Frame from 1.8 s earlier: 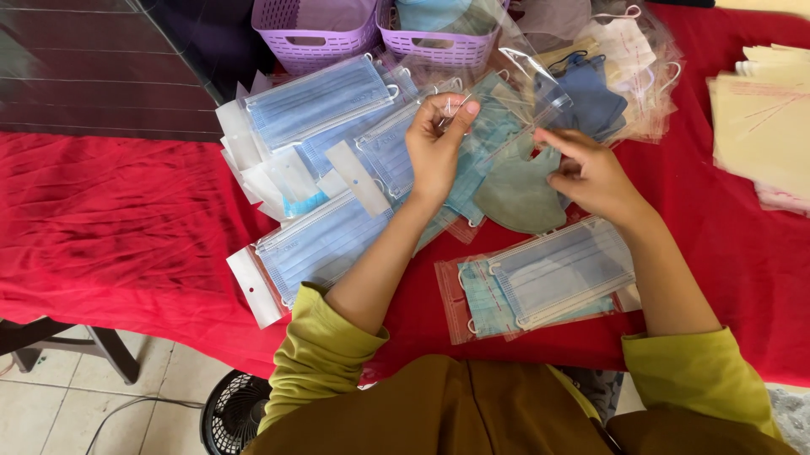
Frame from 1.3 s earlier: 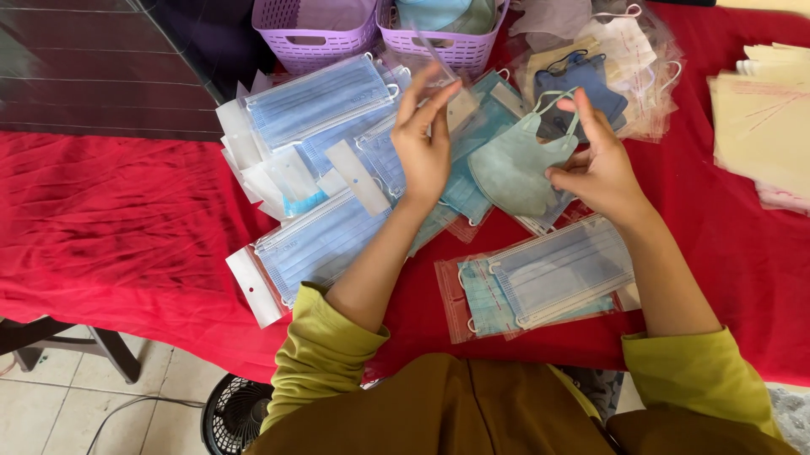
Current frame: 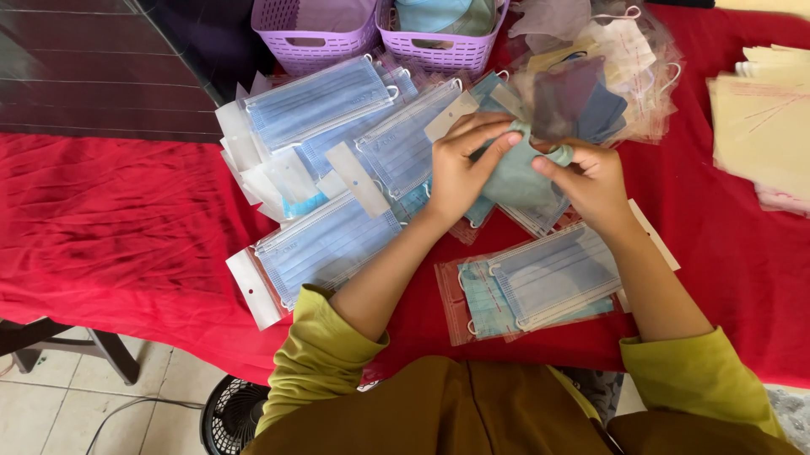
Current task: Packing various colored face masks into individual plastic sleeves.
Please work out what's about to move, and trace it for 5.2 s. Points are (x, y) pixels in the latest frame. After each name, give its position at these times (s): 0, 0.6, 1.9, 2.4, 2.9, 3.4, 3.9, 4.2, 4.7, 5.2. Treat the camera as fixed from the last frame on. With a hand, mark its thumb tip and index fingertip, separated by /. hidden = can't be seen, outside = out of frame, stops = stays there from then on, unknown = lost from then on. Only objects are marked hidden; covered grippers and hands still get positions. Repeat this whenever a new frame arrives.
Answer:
sage green face mask: (521, 171) (528, 191) (545, 143) (529, 153) (535, 150) (543, 155) (530, 147) (522, 153) stops
clear plastic sleeve: (557, 101) (459, 120) (509, 106) (520, 93) (533, 112) (546, 121) (538, 111) (535, 117) stops
left hand: (520, 134)/(520, 123) (469, 118)/(393, 69) (490, 120)/(461, 82) (499, 129)/(482, 75) (515, 145)/(509, 92) (528, 171)/(525, 101) (512, 160)/(514, 87) (520, 159)/(520, 124) (511, 148)/(513, 128) (538, 156)/(533, 116)
right hand: (531, 162)/(536, 159) (537, 177)/(540, 139) (557, 141)/(562, 121) (541, 150)/(541, 129) (549, 147)/(556, 119) (601, 124)/(581, 118) (590, 125)/(556, 135) (576, 128)/(555, 137) (549, 142)/(535, 148) (537, 160)/(536, 151)

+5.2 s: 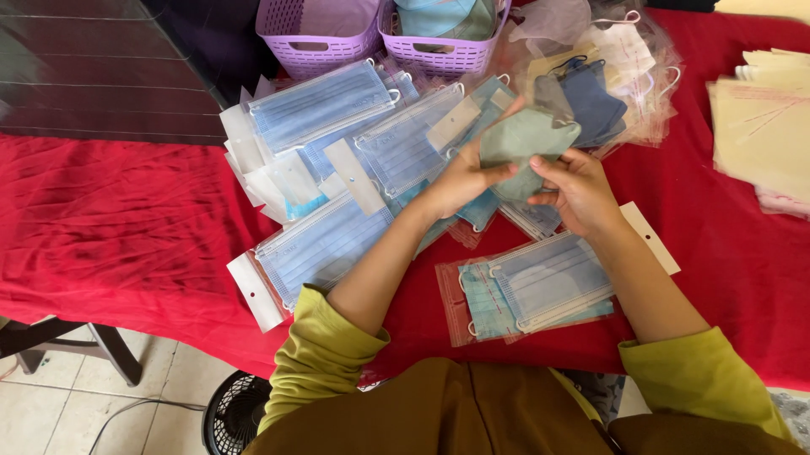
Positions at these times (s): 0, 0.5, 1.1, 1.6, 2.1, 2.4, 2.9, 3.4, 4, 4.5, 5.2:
sage green face mask: (523, 150) (521, 149) (524, 147) (522, 141) (520, 138) (527, 132) (522, 136) (478, 98) (573, 102) (575, 111) (575, 111)
clear plastic sleeve: (532, 120) (526, 120) (532, 132) (533, 123) (530, 123) (537, 121) (535, 129) (496, 93) (586, 99) (583, 107) (583, 107)
light blue folded face mask: (434, 18) (434, 18) (434, 18) (434, 18) (434, 18) (434, 18) (434, 18) (434, 18) (434, 18) outside outside
left hand: (537, 158)/(531, 119) (515, 147)/(498, 84) (521, 167)/(518, 136) (525, 149)/(519, 96) (513, 136)/(514, 124) (536, 171)/(536, 151) (523, 153)/(529, 149) (469, 112)/(480, 105) (480, 58)/(474, 33) (452, 11)/(444, 17) (458, 10)/outside
right hand: (537, 162)/(535, 153) (533, 158)/(551, 172) (530, 164)/(532, 142) (574, 134)/(538, 137) (551, 154)/(538, 158) (557, 144)/(555, 163) (562, 150)/(548, 156) (546, 151)/(544, 137) (610, 126)/(654, 96) (534, 174)/(541, 146) (537, 172)/(541, 152)

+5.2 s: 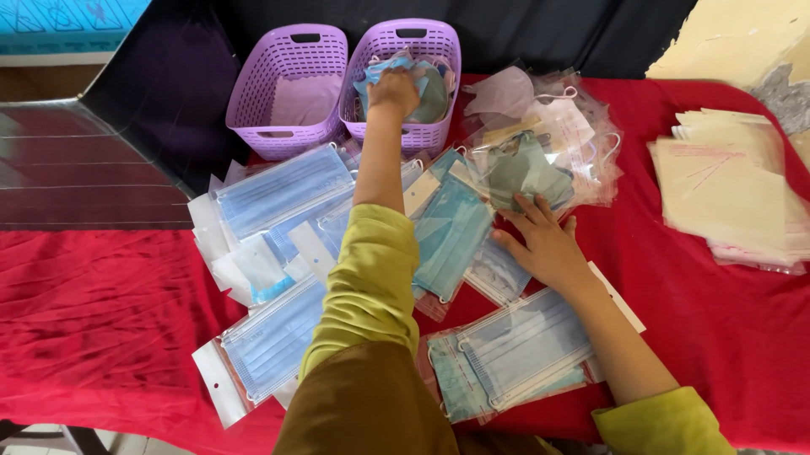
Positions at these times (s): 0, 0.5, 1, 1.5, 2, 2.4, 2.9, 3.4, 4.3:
light blue folded face mask: (386, 73) (389, 77) (390, 75) (386, 74) (415, 13) (462, 223) (458, 224) (456, 225) (461, 239)
clear plastic sleeve: hidden hidden hidden hidden hidden (715, 190) (715, 190) (708, 186) (468, 191)
left hand: (414, 88)/(423, 71) (423, 91)/(411, 82) (430, 95)/(417, 83) (423, 93)/(399, 89) (416, 10)/(414, 6) (505, 283)/(469, 265) (498, 253)/(479, 256) (488, 249)/(477, 260) (428, 194)/(415, 162)
right hand: (494, 233)/(499, 212) (493, 231)/(498, 214) (492, 228)/(498, 212) (493, 228)/(497, 213) (497, 227)/(500, 209) (563, 185)/(569, 185) (686, 202)/(687, 206) (702, 196)/(700, 209) (481, 234)/(496, 196)

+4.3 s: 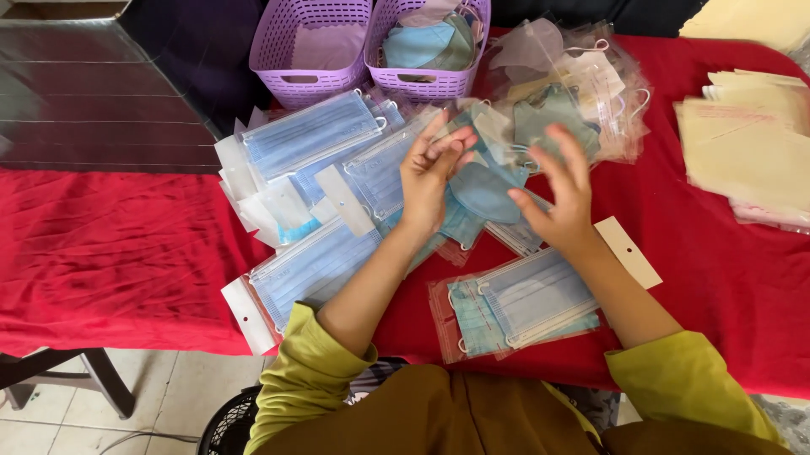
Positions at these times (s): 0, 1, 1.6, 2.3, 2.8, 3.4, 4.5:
clear plastic sleeve: (506, 136) (534, 138) (586, 99) (615, 106) (624, 109) (680, 22) (442, 20)
left hand: (458, 145)/(447, 112) (491, 162)/(484, 139) (517, 210)/(518, 202) (550, 176)/(515, 166) (178, 314)/(67, 301) outside outside
right hand: (511, 187)/(530, 148) (549, 158)/(531, 133) (620, 133)/(598, 108) (620, 137)/(601, 109) (616, 120)/(601, 97) outside (395, 379)/(399, 374)

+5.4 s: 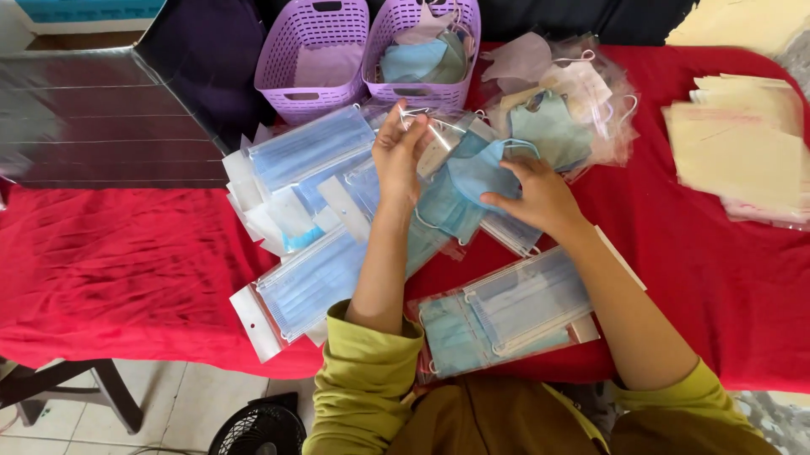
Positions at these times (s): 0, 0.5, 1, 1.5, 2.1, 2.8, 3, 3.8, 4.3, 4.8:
light blue folded face mask: (483, 174) (484, 188) (522, 156) (509, 216) (525, 149) (507, 183) (503, 182) (522, 162) (512, 164) (497, 180)
clear plastic sleeve: (433, 139) (445, 141) (437, 136) (450, 141) (434, 130) (516, 108) (505, 105) (429, 81) (455, 84) (494, 98)
left hand: (423, 120)/(403, 103) (430, 122)/(410, 102) (429, 120)/(406, 98) (433, 119)/(422, 104) (450, 147)/(412, 103) (501, 144)/(478, 117) (477, 134)/(460, 104) (451, 125)/(421, 96) (477, 131)/(451, 96) (490, 146)/(490, 107)
right hand: (482, 198)/(503, 163) (487, 192)/(510, 170) (529, 149)/(548, 148) (516, 196)/(510, 184) (542, 154)/(519, 141) (517, 150)/(508, 154) (514, 152)/(509, 151) (533, 158)/(539, 127) (517, 161)/(527, 134) (504, 176)/(516, 182)

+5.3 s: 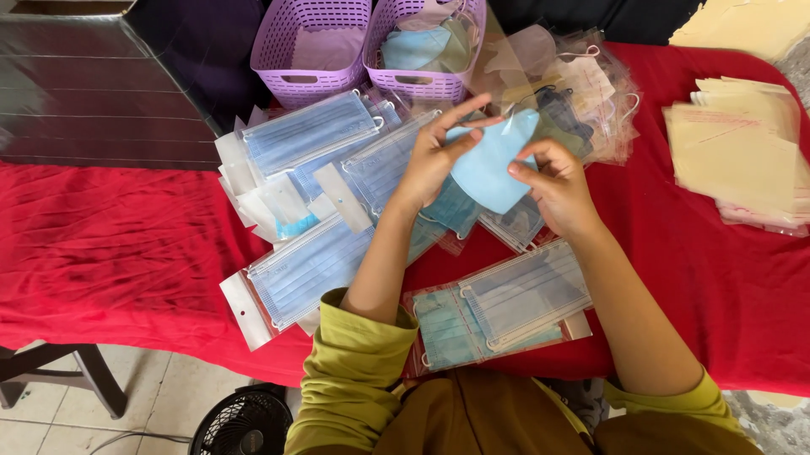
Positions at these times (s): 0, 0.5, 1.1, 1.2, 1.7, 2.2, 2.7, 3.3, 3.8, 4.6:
light blue folded face mask: (492, 163) (488, 164) (498, 162) (503, 157) (506, 141) (510, 147) (514, 135) (504, 141) (498, 131) (502, 121)
clear plastic sleeve: (487, 82) (496, 82) (504, 91) (506, 88) (505, 101) (512, 108) (520, 121) (514, 100) (509, 92) (512, 102)
left hand: (486, 128)/(487, 91) (492, 141)/(496, 101) (489, 151)/(500, 103) (482, 140)/(495, 104) (486, 135)/(489, 94) (494, 141)/(498, 101) (512, 154)/(511, 133) (499, 157)/(498, 130) (499, 136)/(500, 127) (516, 147)/(511, 140)
right hand: (511, 167)/(520, 157) (516, 158)/(521, 142) (524, 154)/(546, 123) (531, 148)/(558, 118) (548, 138)/(546, 124) (526, 136)/(515, 137) (525, 152)/(520, 153) (541, 143)/(507, 143) (521, 157)/(517, 164) (529, 143)/(523, 157)

